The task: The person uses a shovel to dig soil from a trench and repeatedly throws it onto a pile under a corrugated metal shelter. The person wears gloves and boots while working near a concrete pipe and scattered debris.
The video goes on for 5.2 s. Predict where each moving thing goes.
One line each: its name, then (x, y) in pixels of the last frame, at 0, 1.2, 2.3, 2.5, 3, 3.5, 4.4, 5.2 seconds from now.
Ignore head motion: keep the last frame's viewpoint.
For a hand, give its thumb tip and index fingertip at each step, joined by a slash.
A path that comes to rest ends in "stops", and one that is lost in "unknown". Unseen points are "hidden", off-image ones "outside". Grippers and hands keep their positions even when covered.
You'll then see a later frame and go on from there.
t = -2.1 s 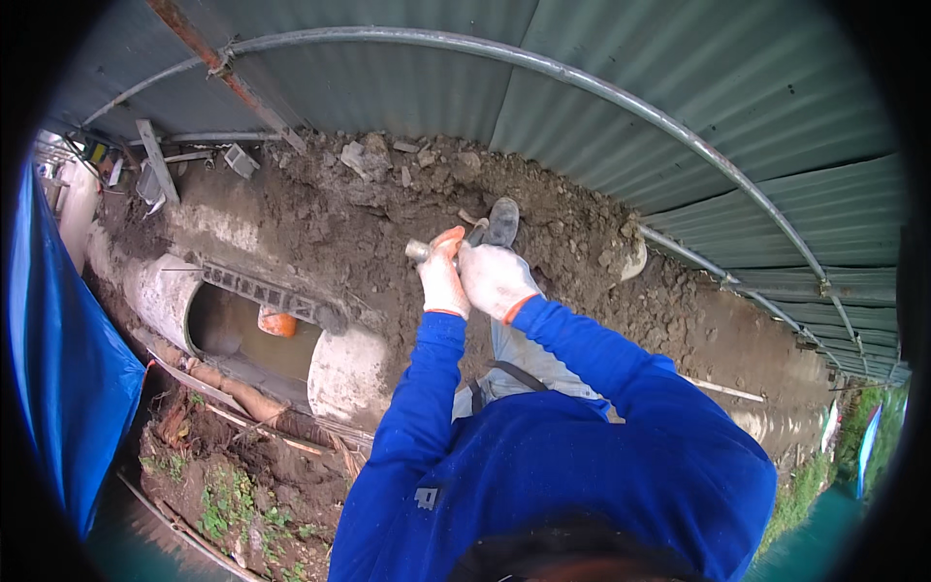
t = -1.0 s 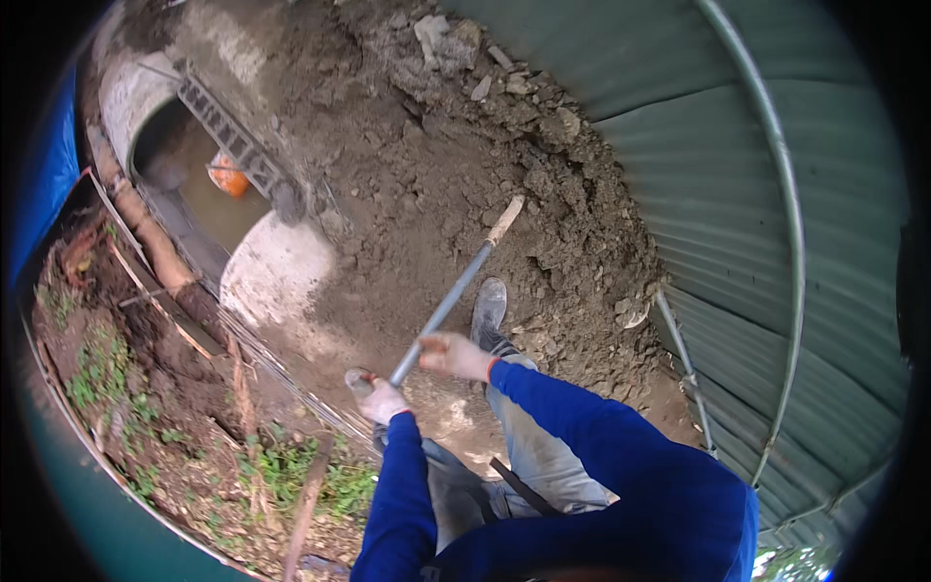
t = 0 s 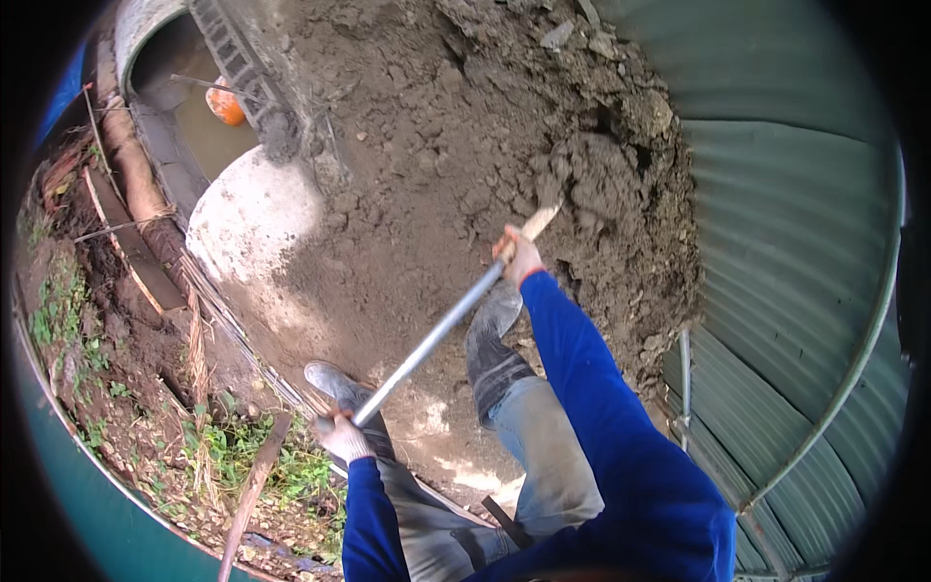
shovel with grey metal T-handle: (463, 307) (322, 516) (96, 397) (79, 370) (130, 446) (214, 538) (252, 578) outside
left hand: (335, 415)/(337, 416) outside (99, 462)/(100, 452) (83, 428)/(82, 416) (177, 535)/(180, 521) outside/(226, 581) outside unknown
right hand: (506, 227)/(506, 233) (299, 445)/(301, 447) (110, 366)/(112, 372) (98, 360)/(100, 368) (155, 455)/(160, 463) (211, 492)/(214, 502) (255, 508)/(265, 526) outside

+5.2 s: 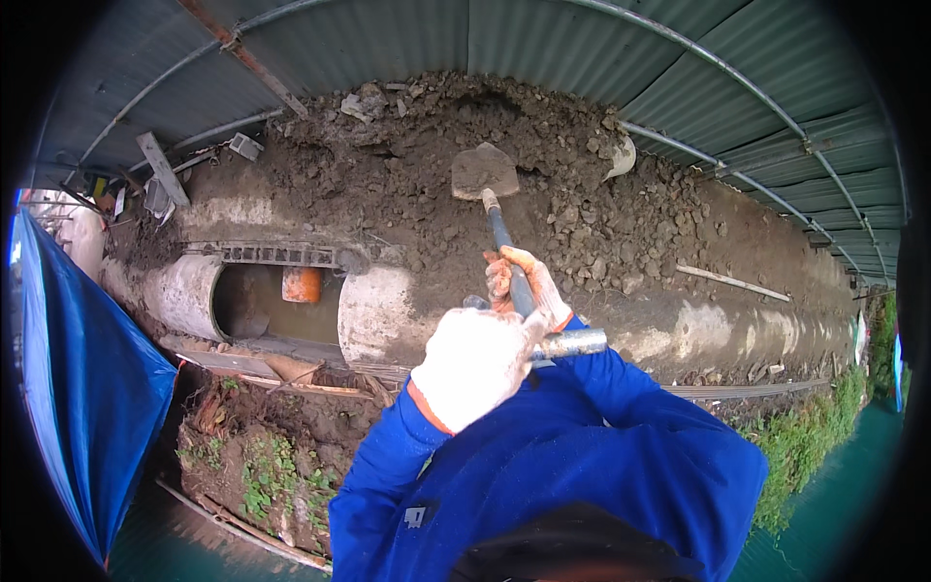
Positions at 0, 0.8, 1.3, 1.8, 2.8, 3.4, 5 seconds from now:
shovel with grey metal T-handle: (506, 250) (515, 211) (499, 214) (480, 188) (462, 195) (477, 155) (486, 259)
left hand: (519, 345)/(539, 313) (519, 222)/(516, 210) (524, 235)/(521, 227) (506, 190)/(500, 182) (453, 241)/(451, 224) (452, 184)/(451, 173) (467, 333)/(466, 341)
right hand: (507, 246)/(492, 255) (532, 212)/(531, 200) (537, 236)/(542, 219) (514, 191)/(515, 176) (461, 235)/(468, 233) (451, 191)/(458, 188) (477, 212)/(484, 218)

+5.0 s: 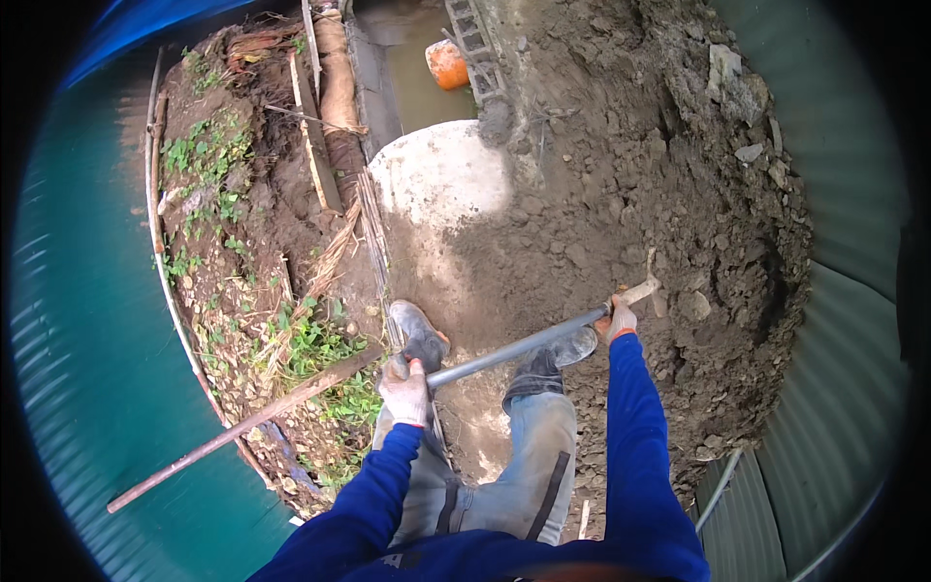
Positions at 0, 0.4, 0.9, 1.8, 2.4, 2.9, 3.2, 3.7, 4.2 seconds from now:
shovel with grey metal T-handle: (541, 339) (541, 333) (489, 370) (321, 436) (244, 344) (221, 301) (210, 329) (192, 402) (212, 407)
left hand: (415, 361)/(406, 359) (414, 354)/(405, 358) (343, 396)/(337, 391) (292, 529)/(298, 531) (230, 456)/(238, 452) (186, 370)/(189, 367) (178, 403)/(184, 397) (159, 455)/(158, 449) (198, 416)/(198, 413)
right hand: (614, 289)/(608, 299) (613, 283)/(610, 292) (560, 322)/(551, 332) (324, 376)/(327, 380) (264, 298)/(266, 303) (252, 283)/(252, 289) (244, 304)/(243, 310) (225, 365)/(230, 375) (367, 331)/(383, 328)

